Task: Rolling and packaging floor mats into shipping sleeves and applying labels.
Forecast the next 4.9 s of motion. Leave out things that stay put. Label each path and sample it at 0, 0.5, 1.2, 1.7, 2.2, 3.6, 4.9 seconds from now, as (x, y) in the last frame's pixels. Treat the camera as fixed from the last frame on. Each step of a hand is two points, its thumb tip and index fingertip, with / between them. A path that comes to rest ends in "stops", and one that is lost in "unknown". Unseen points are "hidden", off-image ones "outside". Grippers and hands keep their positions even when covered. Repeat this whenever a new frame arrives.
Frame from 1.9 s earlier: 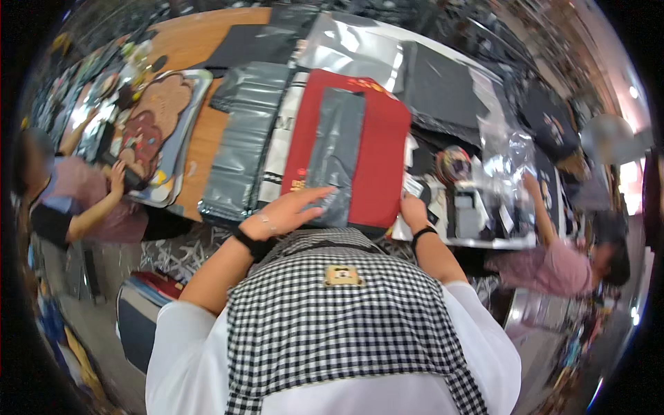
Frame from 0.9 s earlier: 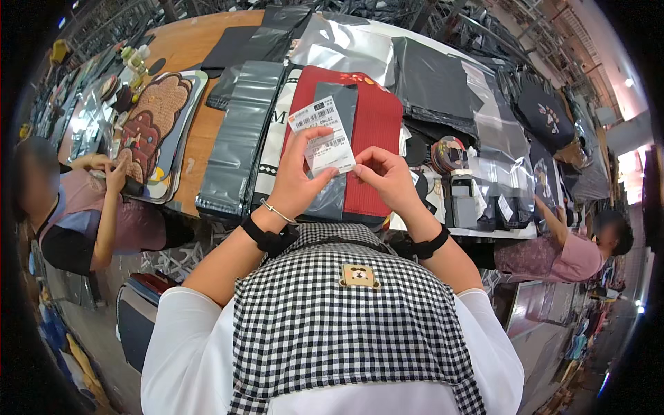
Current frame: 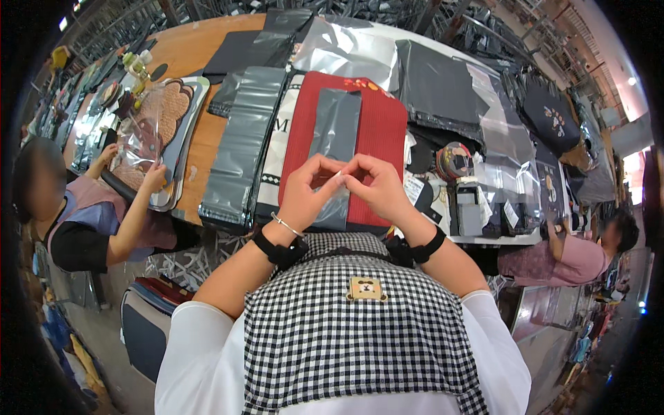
gray plastic shipping sleeve: (334, 150) (334, 150) (338, 152) (295, 227) outside hidden hidden
white barcode shipping label: (337, 174) (294, 130) (324, 180) (282, 234) hidden hidden hidden
left hand: (340, 176)/(339, 170) (310, 159)/(312, 142) (322, 211)/(337, 184) (217, 239)/(211, 223) (273, 204)/(279, 195) (301, 216)/(308, 196) (308, 209)/(320, 196)
right hand: (344, 179)/(345, 177) (427, 242)/(432, 239) (393, 197)/(385, 175) (344, 204)/(337, 202) (373, 85)/(375, 62) (458, 200)/(457, 194) (389, 172)/(395, 153)

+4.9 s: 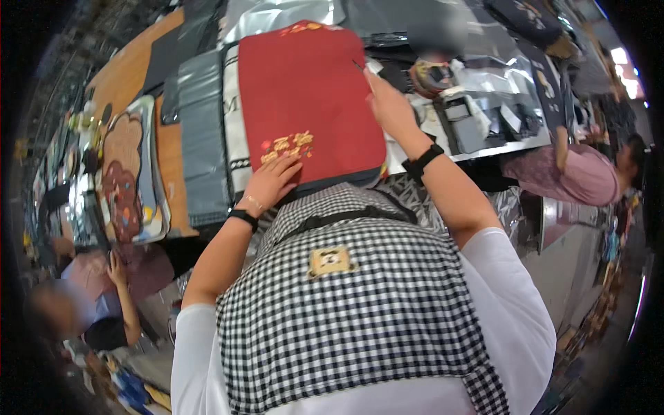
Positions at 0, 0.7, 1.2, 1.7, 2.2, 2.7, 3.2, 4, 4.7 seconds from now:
red floor mat with black backing: (309, 102) (310, 99) (315, 94) (312, 89) (309, 86) (306, 113) (290, 58) (312, 92) (312, 143)
small black card: (360, 66) (321, 92) (321, 92) (321, 92) (321, 92) (321, 92) hidden hidden hidden
left hand: (291, 185)/(298, 165) (285, 176)/(291, 164) (283, 170)/(289, 157) (277, 162)/(278, 156) (282, 173)/(280, 145) (293, 133)/(294, 104) (281, 90)/(281, 55) (256, 133)/(268, 106) (288, 180)/(283, 165)
right hand: (371, 109)/(371, 83) (351, 170)/(341, 157) (348, 151)/(349, 151) (348, 156)/(348, 153) (345, 171)/(351, 138) (331, 98)/(344, 62) (303, 76)/(320, 32) (326, 108)/(312, 89) (333, 10)/(336, 10)

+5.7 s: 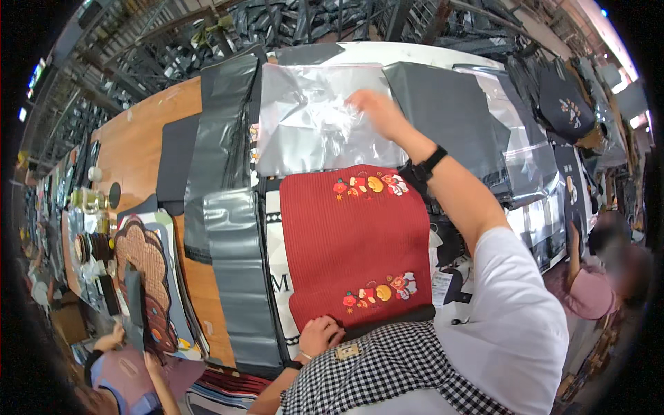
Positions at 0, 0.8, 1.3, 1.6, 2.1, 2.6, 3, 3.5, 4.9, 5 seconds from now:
clear plastic wrapping bag: (324, 117) (367, 219) (393, 216) (425, 206) (462, 201) (347, 236) (353, 239) stops
left hand: (341, 335)/(336, 332) (341, 324)/(357, 309) (338, 321)/(355, 304) (336, 322)/(350, 306) (338, 321)/(349, 307) (328, 320)/(337, 308) (340, 321)/(346, 316) (338, 323)/(345, 300) (337, 317)/(316, 296) (336, 318)/(308, 298)
right hand: (347, 115)/(340, 119) (399, 259)/(397, 257) (387, 278)/(391, 269) (374, 268)/(377, 256) (383, 235)/(385, 229) (315, 287)/(305, 274) (372, 294)/(373, 257) (375, 271)/(368, 255) (387, 299)/(387, 278) (380, 285)/(380, 264)

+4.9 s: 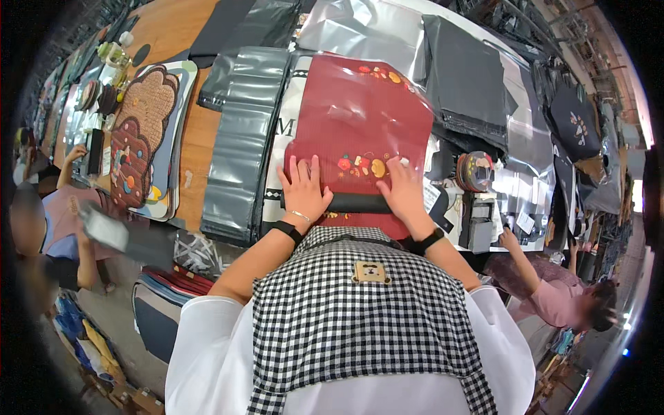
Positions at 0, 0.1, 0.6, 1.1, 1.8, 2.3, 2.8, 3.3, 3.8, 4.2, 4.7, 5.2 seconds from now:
red floor mat with black backing: (351, 202) (350, 203) (346, 206) (344, 204) (356, 139) (350, 190) (360, 136) (351, 186) (345, 189) (365, 188) (371, 186) (359, 220)
clear plastic wrapping bag: (360, 119) (363, 121) (364, 126) (360, 128) (368, 101) (358, 148) (362, 127) (351, 186) (341, 187) (362, 185) (369, 183) (356, 217)
gray plastic shipping sleeve: (245, 143) (245, 143) (245, 143) (245, 143) (245, 143) (245, 143) (245, 143) (245, 143) (245, 143) (244, 151) (259, 135) (296, 134)
left hand: (327, 189)/(316, 157) (325, 191)/(306, 159) (323, 193)/(314, 164) (309, 189)/(307, 169) (323, 120)/(322, 92) (324, 201)/(337, 176) (339, 157)/(348, 129) (335, 172)/(335, 155) (282, 194)/(283, 187) (222, 217)/(229, 206) (274, 157)/(275, 142) (318, 183)/(321, 178)
right hand: (379, 187)/(385, 165) (377, 170)/(383, 149) (336, 170)/(328, 158) (372, 213)/(378, 181) (366, 157)/(369, 126) (368, 207)/(365, 175) (368, 153)/(373, 122) (363, 205)/(372, 168) (379, 218)/(386, 199) (385, 227)/(400, 210) (386, 228)/(401, 212) (387, 260)/(399, 242)

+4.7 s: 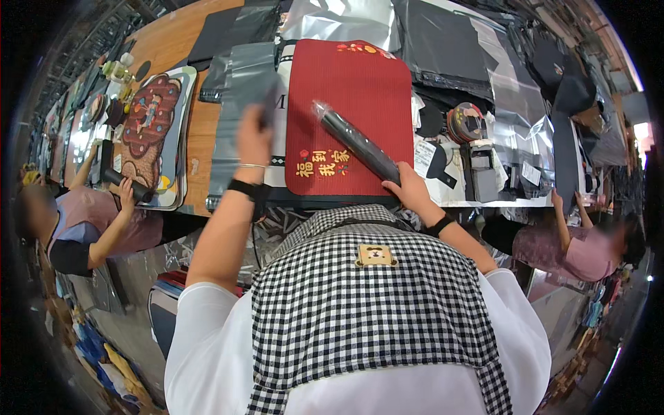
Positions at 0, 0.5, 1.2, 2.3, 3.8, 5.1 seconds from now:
red floor mat with black backing: (362, 146) (356, 180) (354, 177) hidden hidden hidden
clear plastic wrapping bag: (359, 143) (352, 177) (354, 177) hidden hidden hidden
gray plastic shipping sleeve: (247, 104) (281, 101) (272, 88) (324, 134) (313, 113) (322, 107)
left hand: (265, 128)/(264, 115) (311, 151)/(313, 147) (308, 145)/(303, 149) (326, 201)/(325, 201) (318, 184)/(320, 177) (325, 183)/(323, 183)
right hand: (384, 185)/(396, 167) (391, 216)/(400, 196) (362, 185)/(361, 181) (369, 209)/(370, 206) (415, 187)/(416, 175) (354, 174)/(362, 173)

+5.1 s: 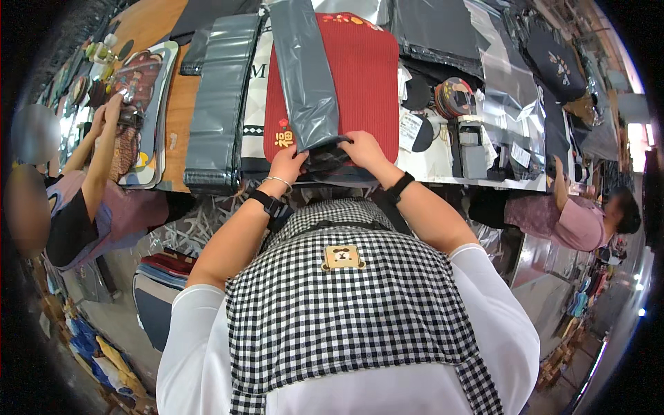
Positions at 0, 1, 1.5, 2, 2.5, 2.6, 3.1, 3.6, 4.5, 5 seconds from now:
gray plastic shipping sleeve: (306, 78) (313, 100) (311, 111) (308, 99) (306, 95) (306, 94) (304, 89) (310, 87) stops
white barcode shipping label: (410, 130) (410, 130) (410, 130) (410, 130) (410, 130) (410, 130) (410, 130) (408, 125) (426, 132) (332, 88)
left hand: (308, 154)/(305, 155) (317, 186)/(318, 184) (293, 195)/(288, 167) (306, 179)/(321, 154) (294, 121)/(288, 118) (294, 121)/(287, 111) (328, 141)/(330, 117) (281, 133)/(285, 117) (292, 140)/(294, 115) (335, 107)/(342, 85)
right hand: (337, 145)/(346, 145) (320, 179)/(321, 172) (420, 203)/(421, 199) (353, 159)/(331, 151) (335, 130)/(343, 141) (334, 132)/(342, 142) (395, 176)/(401, 182) (407, 149)/(406, 138) (429, 140)/(428, 140) (364, 120)/(361, 110)

